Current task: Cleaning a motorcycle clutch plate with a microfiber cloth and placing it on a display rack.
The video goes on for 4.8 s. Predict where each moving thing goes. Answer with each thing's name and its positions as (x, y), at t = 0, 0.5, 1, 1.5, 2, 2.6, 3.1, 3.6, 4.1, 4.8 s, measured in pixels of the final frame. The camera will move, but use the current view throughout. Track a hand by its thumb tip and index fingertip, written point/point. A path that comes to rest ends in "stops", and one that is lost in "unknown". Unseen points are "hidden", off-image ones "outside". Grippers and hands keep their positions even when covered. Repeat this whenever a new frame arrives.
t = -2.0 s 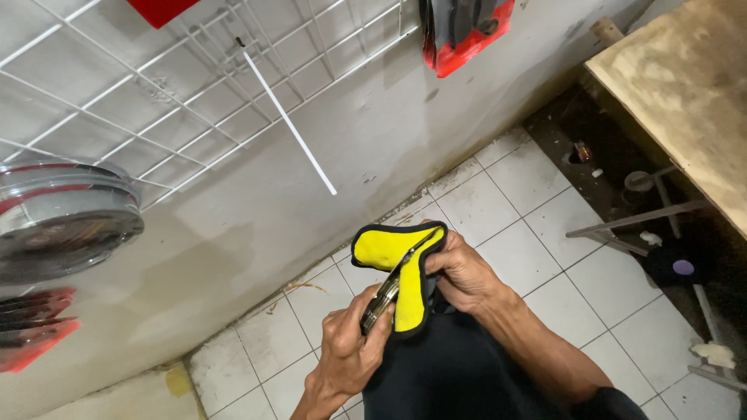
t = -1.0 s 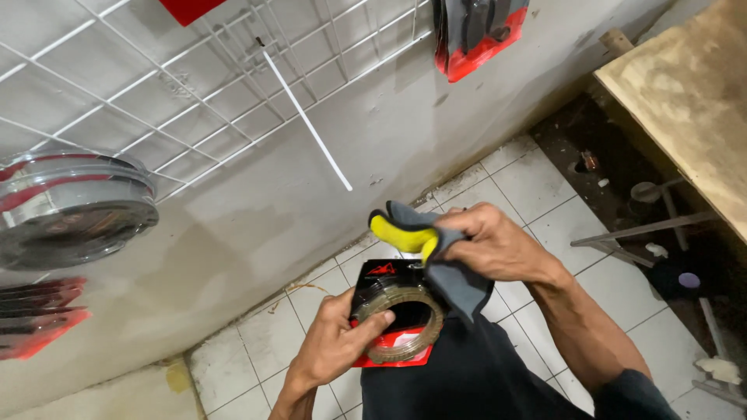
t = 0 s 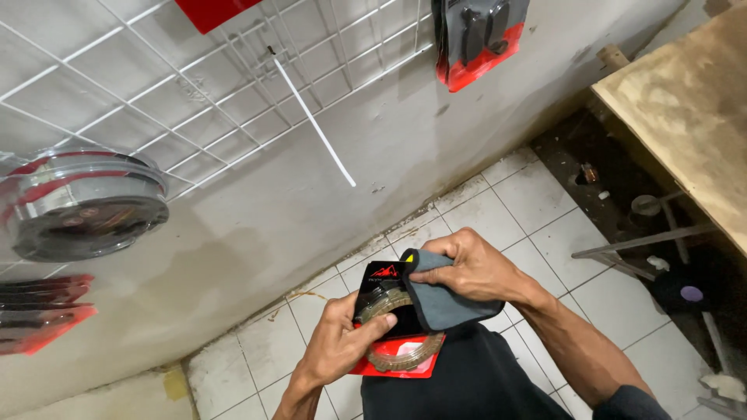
clutch plate in red and black pack: (397, 320) (388, 305) (382, 293) (368, 280) (361, 266) (393, 227) (407, 248) (432, 255) (466, 285) (407, 256)
yellow and grey microfiber cloth: (445, 296) (447, 283) (437, 300) (438, 304) (434, 316) (449, 302) (474, 278) (512, 265) (510, 242) (517, 221)
left hand: (387, 321)/(391, 317) (372, 306)/(378, 297) (365, 293)/(370, 281) (352, 283)/(356, 278) (338, 270)/(341, 256) (403, 255)/(390, 229) (416, 274)/(392, 245) (433, 284)/(425, 250) (454, 307)/(457, 268) (417, 282)/(402, 249)
right hand: (419, 277)/(425, 283) (433, 256)/(435, 265) (425, 266)/(440, 281) (425, 271)/(440, 286) (434, 279)/(443, 295) (446, 270)/(442, 279) (471, 242)/(466, 250) (490, 233)/(514, 249) (488, 213)/(505, 228) (547, 202)/(537, 223)

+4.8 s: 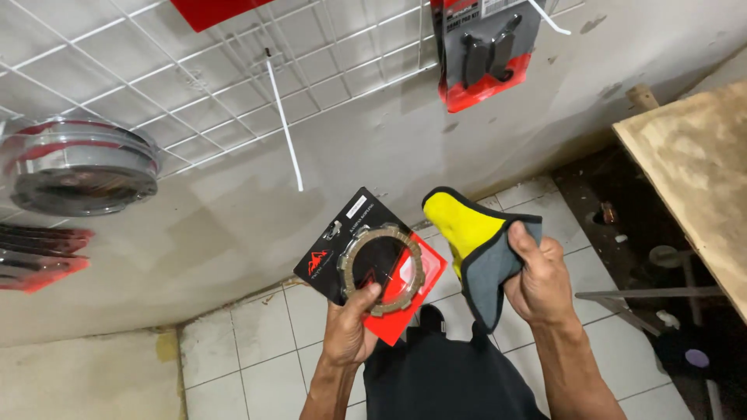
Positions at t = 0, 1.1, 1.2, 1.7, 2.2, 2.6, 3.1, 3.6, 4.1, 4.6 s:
clutch plate in red and black pack: (371, 266) (369, 264) (356, 257) (359, 256) (353, 251) (366, 244) (347, 252) (359, 262) (351, 261) (362, 265)
yellow and grey microfiber cloth: (482, 247) (426, 280) (409, 287) (411, 269) (405, 272) (403, 302) (427, 260) (437, 256) (432, 255) (440, 261)
left hand: (377, 293)/(368, 259) (364, 292)/(373, 269) (358, 290)/(365, 273) (356, 285)/(365, 254) (363, 280)/(374, 261) (364, 278)/(377, 262) (345, 274)/(341, 253) (362, 286)/(352, 258) (351, 283)/(344, 258) (360, 278)/(357, 261)
right hand: (513, 233)/(501, 252) (418, 310)/(394, 271) (410, 326)/(384, 283) (406, 311)/(381, 271) (396, 292)/(378, 258) (388, 301)/(372, 272) (430, 276)/(421, 274) (424, 255)/(423, 251) (420, 252)/(417, 249) (436, 253)/(428, 251)

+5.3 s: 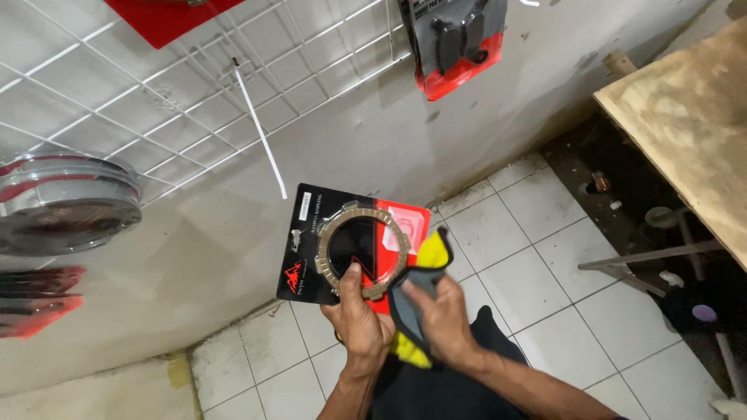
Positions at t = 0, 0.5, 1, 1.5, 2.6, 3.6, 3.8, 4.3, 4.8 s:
clutch plate in red and black pack: (353, 249) (353, 257) (375, 276) (364, 258) (356, 245) (364, 241) (365, 246) (359, 233) (355, 243)
yellow and grey microfiber cloth: (418, 294) (429, 273) (450, 248) (428, 269) (415, 267) (420, 277) (428, 267) (423, 252) (429, 237)
left hand: (355, 270)/(357, 257) (355, 276)/(349, 259) (305, 344)/(353, 283) (356, 285)/(337, 255) (356, 271)/(337, 247) (361, 269)/(343, 249) (361, 270)/(344, 250) (348, 294)/(356, 252) (359, 261)/(345, 237)
right hand: (408, 283)/(408, 278) (415, 270)/(410, 272) (438, 256)/(442, 264) (417, 260)/(418, 256) (406, 271)/(406, 290) (414, 265)/(407, 276) (414, 267)/(406, 279) (412, 257)/(414, 267) (413, 235)/(419, 226)

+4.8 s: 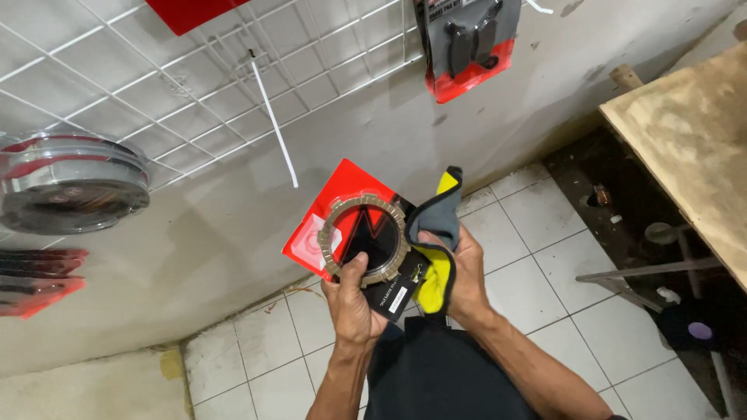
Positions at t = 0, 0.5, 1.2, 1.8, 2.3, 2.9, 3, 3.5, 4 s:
clutch plate in red and black pack: (362, 241) (364, 250) (368, 261) (412, 304) (412, 309) (422, 311) (419, 307) (406, 281) (406, 270)
yellow and grey microfiber cloth: (435, 239) (465, 220) (439, 235) (453, 232) (451, 233) (468, 226) (467, 223) (485, 244) (446, 282)
left hand: (366, 259)/(353, 235) (362, 272)/(350, 243) (372, 284)/(362, 252) (403, 315)/(410, 280) (397, 321)/(408, 287) (397, 328)/(409, 286) (393, 325)/(402, 277) (402, 329)/(403, 267) (406, 329)/(411, 278)
right hand: (420, 237)/(426, 228) (453, 227)/(455, 212) (429, 251)/(438, 256) (439, 246)/(448, 249) (439, 243)/(445, 241) (453, 226)/(462, 248) (455, 225)/(462, 239) (469, 272)/(467, 253) (465, 339)/(432, 322)

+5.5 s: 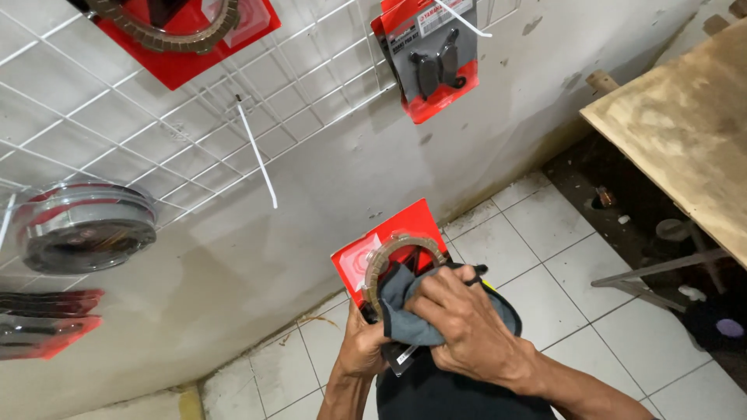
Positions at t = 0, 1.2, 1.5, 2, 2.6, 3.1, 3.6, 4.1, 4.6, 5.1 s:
yellow and grey microfiber cloth: (427, 308) (443, 298) (445, 294) (438, 301) (437, 300) (441, 297) (439, 295) (440, 295) (441, 295) (445, 292)
left hand: (402, 325)/(398, 280) (409, 337)/(405, 290) (406, 341)/(405, 278) (400, 337)/(399, 279) (408, 330)/(402, 277) (410, 327)/(404, 279) (408, 327)/(404, 278) (408, 327)/(405, 278) (408, 327)/(404, 278) (418, 327)/(412, 280)
right hand: (429, 317)/(412, 305) (432, 321)/(408, 295) (453, 323)/(418, 289) (436, 318)/(410, 294) (431, 324)/(406, 294) (429, 324)/(409, 293) (433, 322)/(409, 292) (428, 320)/(407, 293) (427, 318)/(408, 294) (437, 312)/(405, 284)

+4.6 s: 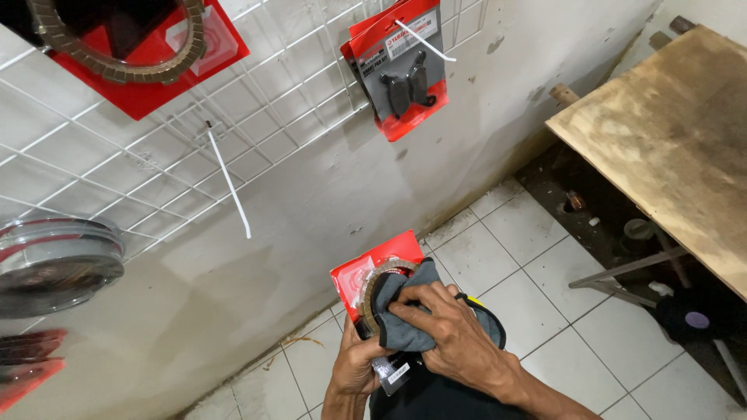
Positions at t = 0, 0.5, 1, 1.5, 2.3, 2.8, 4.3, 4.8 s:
yellow and grey microfiber cloth: (420, 310) (424, 306) (427, 302) (426, 301) (428, 303) (426, 311) (425, 306) (425, 293)
right hand: (409, 335)/(388, 312) (418, 328)/(384, 302) (430, 322)/(398, 284) (430, 320)/(398, 285) (427, 318)/(399, 286) (424, 330)/(394, 301) (434, 326)/(397, 298) (424, 307)/(396, 282)

